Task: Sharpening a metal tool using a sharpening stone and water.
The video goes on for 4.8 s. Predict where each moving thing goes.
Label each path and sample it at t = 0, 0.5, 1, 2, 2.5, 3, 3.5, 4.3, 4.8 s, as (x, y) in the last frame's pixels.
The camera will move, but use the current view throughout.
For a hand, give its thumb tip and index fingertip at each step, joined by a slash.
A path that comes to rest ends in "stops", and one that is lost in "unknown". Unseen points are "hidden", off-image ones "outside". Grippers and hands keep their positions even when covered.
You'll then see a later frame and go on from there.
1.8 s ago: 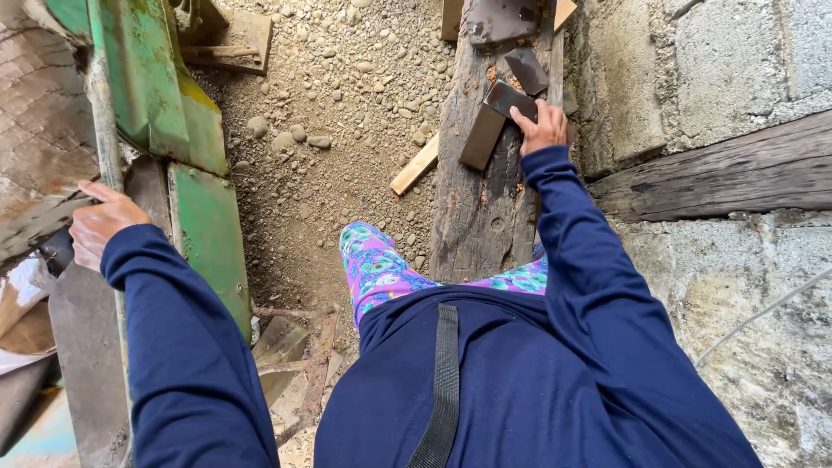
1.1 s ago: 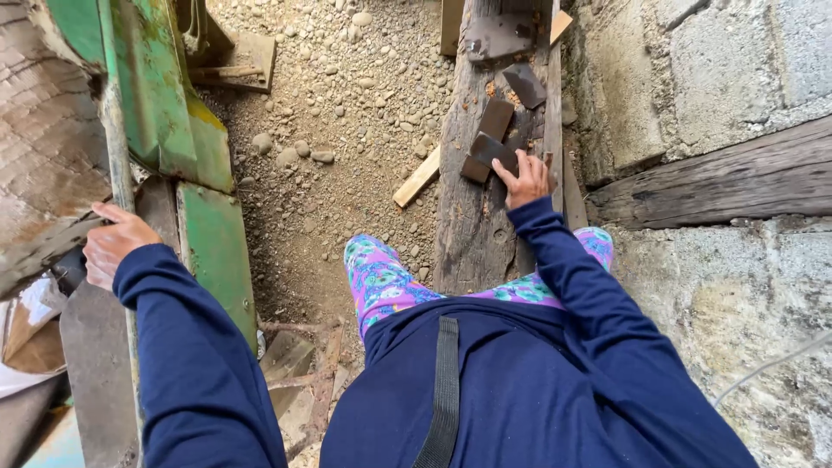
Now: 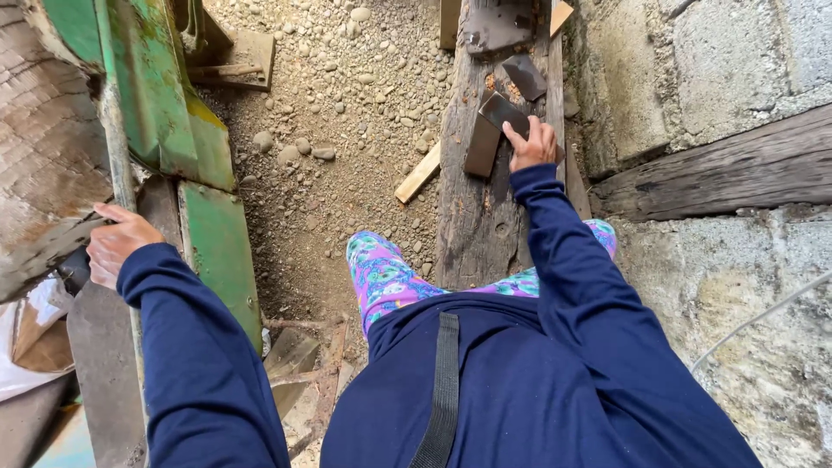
flat dark metal blade: (512, 118) (512, 122) (508, 128) (502, 141) (502, 143) (503, 145) (504, 142) (501, 125) (512, 110)
right hand: (524, 146)/(505, 125) (522, 145)/(502, 127) (520, 149)/(500, 129) (514, 160)/(493, 145) (513, 161)/(494, 148) (513, 168)/(495, 150) (516, 159)/(495, 145) (515, 142)/(493, 129) (523, 137)/(509, 118)

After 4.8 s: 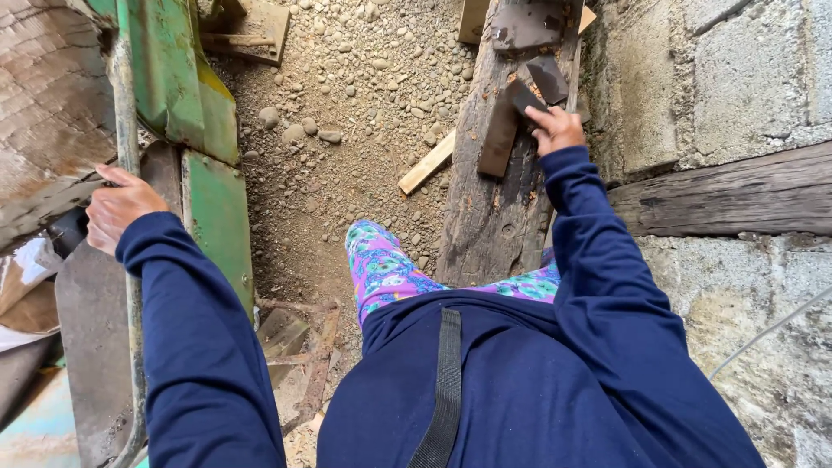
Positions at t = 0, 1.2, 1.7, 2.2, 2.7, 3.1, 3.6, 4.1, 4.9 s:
flat dark metal blade: (530, 105) (535, 143) (513, 144) (524, 117) (515, 139) (518, 116) stops
right hand: (538, 134)/(526, 113) (554, 143)/(539, 118) (519, 164)/(504, 135) (531, 136)/(513, 114) (524, 153)/(505, 139) (523, 126)/(506, 115) (521, 125)/(505, 116) (520, 118)/(506, 109) (524, 123)/(505, 110)

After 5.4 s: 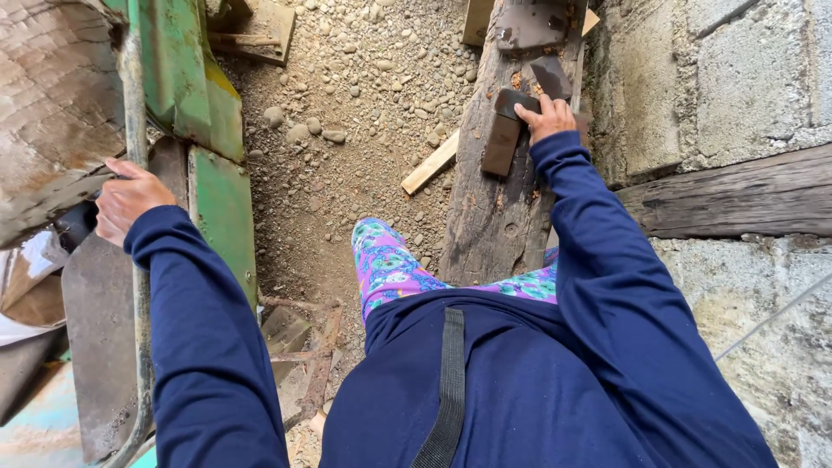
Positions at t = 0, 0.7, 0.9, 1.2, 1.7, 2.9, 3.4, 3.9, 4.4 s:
flat dark metal blade: (528, 109) (523, 129) (528, 110) (524, 132) (523, 137) (530, 121) (524, 126) (522, 132) (521, 136)
right hand: (533, 117)/(516, 107) (533, 143)/(514, 125) (537, 125)/(517, 109) (536, 146)/(514, 127) (531, 153)/(512, 134) (532, 141)/(519, 117) (525, 144)/(515, 122) (522, 154)/(515, 130) (527, 152)/(512, 131)

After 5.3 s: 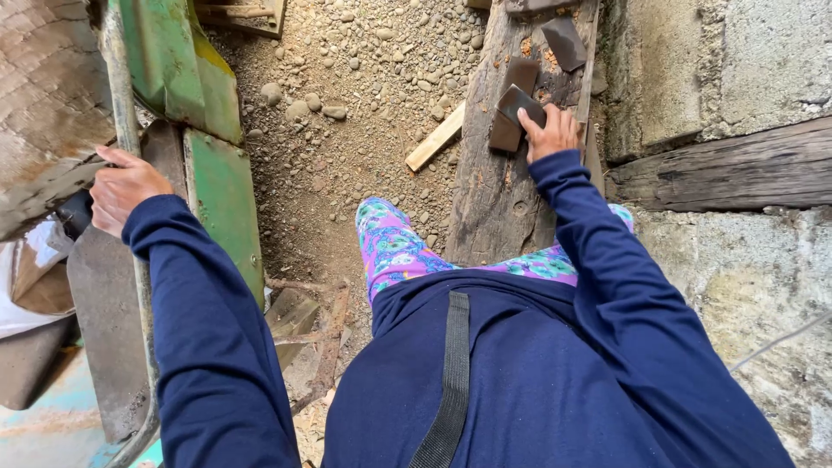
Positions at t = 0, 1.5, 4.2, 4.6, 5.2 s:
flat dark metal blade: (530, 113) outside hidden outside outside
left hand: (96, 145)/(125, 181) (101, 149)/(132, 189) (94, 127)/(124, 171) (92, 122)/(123, 167) (96, 128)/(122, 166)
right hand: (536, 128)/(519, 109) outside unknown

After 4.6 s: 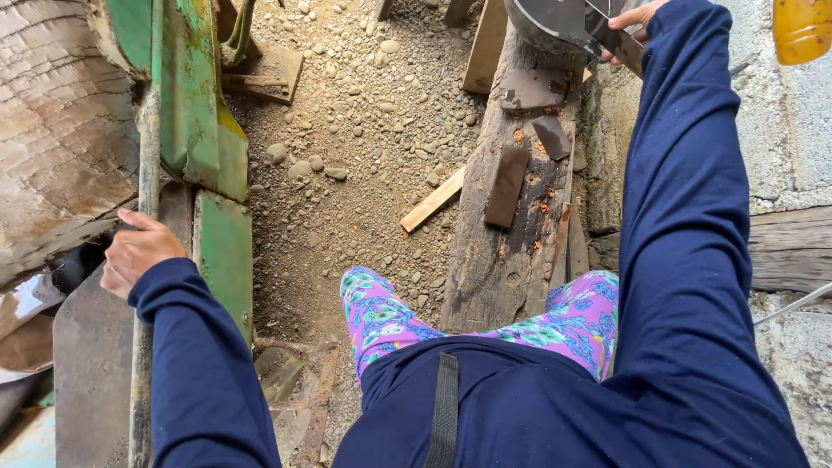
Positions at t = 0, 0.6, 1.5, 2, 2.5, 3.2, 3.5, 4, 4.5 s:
flat dark metal blade: (619, 42) (636, 87) (534, 201) (531, 195) (532, 179) (528, 180) (529, 182) (531, 189) (530, 190)
right hand: (603, 9)/(601, 29) (626, 53)/(616, 53) (536, 216)/(519, 197) (538, 207)/(518, 193) (540, 197)/(518, 181) (532, 188)/(510, 176) (534, 190)/(513, 179) (539, 195)/(516, 184) (537, 197)/(512, 183)

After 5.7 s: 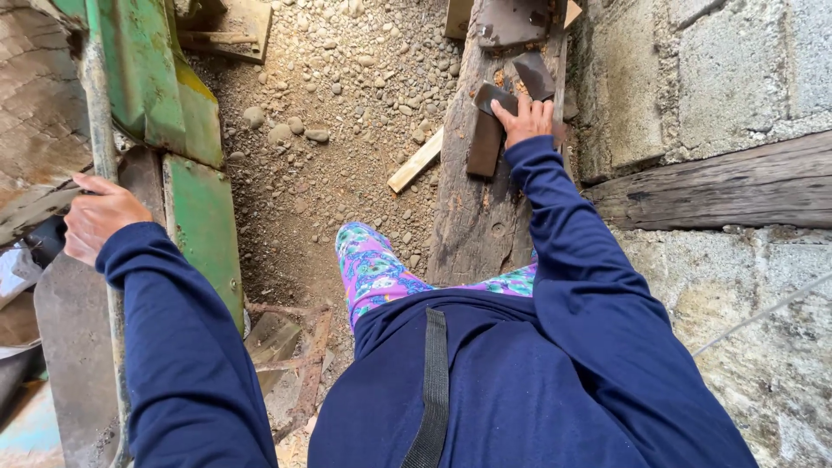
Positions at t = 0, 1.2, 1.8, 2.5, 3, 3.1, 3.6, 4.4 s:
flat dark metal blade: (512, 108) (510, 130) (517, 106) (502, 136) (502, 131) (503, 120) (509, 117) (503, 134)
right hand: (514, 123)/(492, 104) (518, 137)/(492, 122) (519, 123)/(497, 105) (509, 143)/(486, 128) (505, 143)/(480, 126) (507, 134)/(483, 116) (513, 132)/(490, 116) (513, 139)/(483, 127)

